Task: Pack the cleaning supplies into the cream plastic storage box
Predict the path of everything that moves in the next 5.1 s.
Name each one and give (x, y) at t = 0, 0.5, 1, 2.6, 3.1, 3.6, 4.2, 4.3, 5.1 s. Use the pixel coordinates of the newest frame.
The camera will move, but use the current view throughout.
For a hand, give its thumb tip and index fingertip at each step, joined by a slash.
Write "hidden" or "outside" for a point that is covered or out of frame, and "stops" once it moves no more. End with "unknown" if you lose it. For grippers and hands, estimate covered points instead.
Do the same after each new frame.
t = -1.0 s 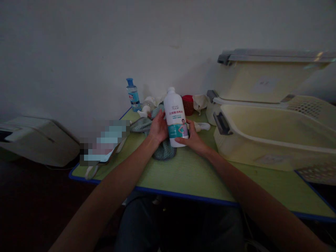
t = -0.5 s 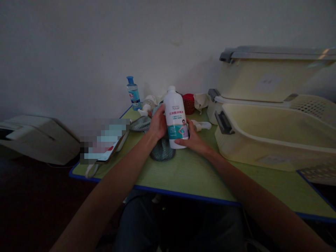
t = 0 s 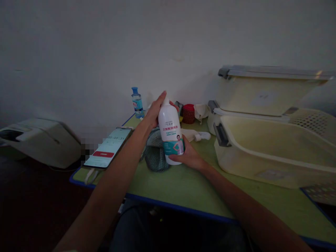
white disinfectant bottle with teal label: (171, 133) (174, 134) (174, 134) (167, 128) (166, 117) (188, 90) (268, 117) (265, 119) (241, 150)
open cream plastic storage box: (277, 152) (277, 152) (277, 152) (277, 152) (277, 152) (277, 152) (258, 155) (258, 154) (261, 161)
left hand: (165, 90)/(171, 104) (175, 95)/(175, 104) (165, 103)/(180, 108) (151, 113)/(171, 120) (147, 104)/(170, 108) unknown
right hand: (168, 157)/(173, 135) (171, 159)/(173, 137) (172, 156)/(173, 138) (167, 145)/(177, 126) (169, 138)/(180, 116) (199, 119)/(219, 81) (288, 135)/(295, 109) (287, 136)/(293, 111) (267, 160)/(253, 143)

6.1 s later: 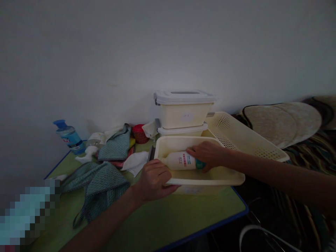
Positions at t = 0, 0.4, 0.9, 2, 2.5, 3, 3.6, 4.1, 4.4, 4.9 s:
right hand: (203, 171)/(189, 152) (203, 175)/(188, 155) (204, 175)/(187, 155) (202, 177)/(188, 159) (202, 176)/(189, 158) (195, 175)/(184, 158) (194, 173)/(185, 156) (194, 173)/(185, 155) (194, 174)/(186, 156) (192, 146)/(184, 145)

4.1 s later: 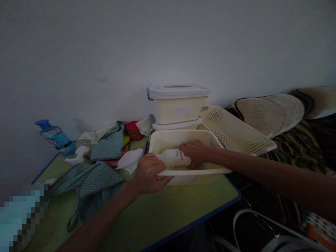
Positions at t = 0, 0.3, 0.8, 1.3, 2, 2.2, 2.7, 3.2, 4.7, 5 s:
white wipe: (130, 160) (130, 160) (130, 160) (130, 160) (130, 160) (130, 160) (130, 160) (130, 160) (129, 159) (119, 146)
left hand: (172, 170)/(161, 176) (173, 171)/(162, 176) (172, 170)/(163, 174) (170, 177)/(165, 172) (102, 132)/(106, 134) (95, 133)/(99, 134) (82, 135)/(86, 137) (95, 141)/(97, 141) (124, 160)/(122, 161) (117, 138)/(117, 141)
right hand: (190, 166)/(181, 150) (190, 167)/(181, 151) (187, 140)/(179, 140) (177, 144)/(170, 146) (116, 224)/(120, 222) (125, 202)/(123, 202) (134, 188)/(127, 184) (136, 188)/(127, 185) (138, 186)/(130, 183) (139, 186)/(130, 182)

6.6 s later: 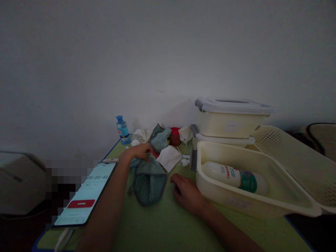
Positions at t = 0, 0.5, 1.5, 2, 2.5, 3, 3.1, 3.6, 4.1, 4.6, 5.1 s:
gray-green cloth with hanging loop: (149, 176) (155, 183) (163, 151) (165, 159) (165, 155) (168, 159) stops
gray-green cloth: (160, 138) (160, 138) (160, 138) (160, 138) (160, 138) (157, 134) (157, 131) (139, 118) (150, 148) (155, 145) (155, 145)
yellow sponge: (164, 141) (164, 141) (164, 141) (164, 141) (164, 141) (164, 141) (164, 141) (164, 141) (164, 141) (164, 137) (160, 134)
left hand: (147, 160)/(149, 157) (156, 173)/(160, 172) (158, 137)/(159, 136) (163, 153)/(161, 153) (160, 149)/(162, 140) (157, 141)/(155, 141) (154, 135)/(152, 136) (129, 116)/(126, 117) (152, 147)/(155, 147) (160, 141)/(165, 131) (156, 136)/(159, 129)
right hand: (177, 189)/(170, 184) (174, 187)/(167, 183) (172, 187)/(167, 176) (172, 186)/(167, 176) (172, 186)/(167, 178) (172, 186)/(167, 178) (172, 186)/(167, 177) (172, 186)/(167, 174) stops

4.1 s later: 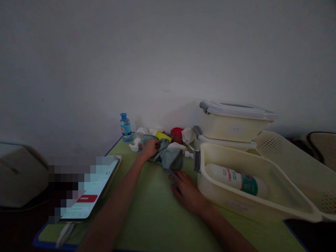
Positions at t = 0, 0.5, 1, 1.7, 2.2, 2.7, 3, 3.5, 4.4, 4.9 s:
yellow sponge: (163, 136) (168, 137) (164, 133) (155, 125) (155, 134) stops
yellow sponge: hidden hidden hidden hidden hidden (188, 133) (188, 133) (188, 133) (191, 124) (182, 121)
off-white face mask: (188, 135) (188, 135) (188, 135) (188, 135) (188, 135) (173, 128) (162, 130) (169, 142) stops
left hand: (154, 146)/(158, 146) (162, 141)/(167, 131) (159, 135)/(163, 129) (155, 121)/(149, 113) (180, 143)/(184, 137) (173, 121)/(173, 106) (167, 121)/(167, 112) (182, 126)/(184, 122) (192, 120)/(189, 119) (179, 122)/(176, 122)

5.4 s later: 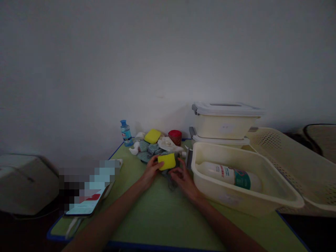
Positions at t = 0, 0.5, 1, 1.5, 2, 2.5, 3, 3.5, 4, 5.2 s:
yellow sponge: (166, 162) (168, 165) (169, 172) (167, 173) (165, 174) (164, 177) (171, 171) (170, 174) stops
left hand: (166, 161)/(163, 156) (166, 166)/(165, 161) (167, 171)/(165, 165) (168, 175)/(171, 162) (164, 169)/(165, 165) (164, 167)/(161, 169) (170, 183)/(171, 158) (167, 183)/(167, 167) (167, 181)/(162, 172) (166, 178)/(163, 169)
right hand: (172, 172)/(175, 157) (171, 172)/(175, 157) (169, 175)/(172, 162) (169, 177)/(168, 165) (168, 176)/(169, 167) (166, 181)/(168, 170) (175, 174)/(173, 165) (175, 176)/(172, 165) (174, 177)/(169, 166) (173, 176)/(172, 167)

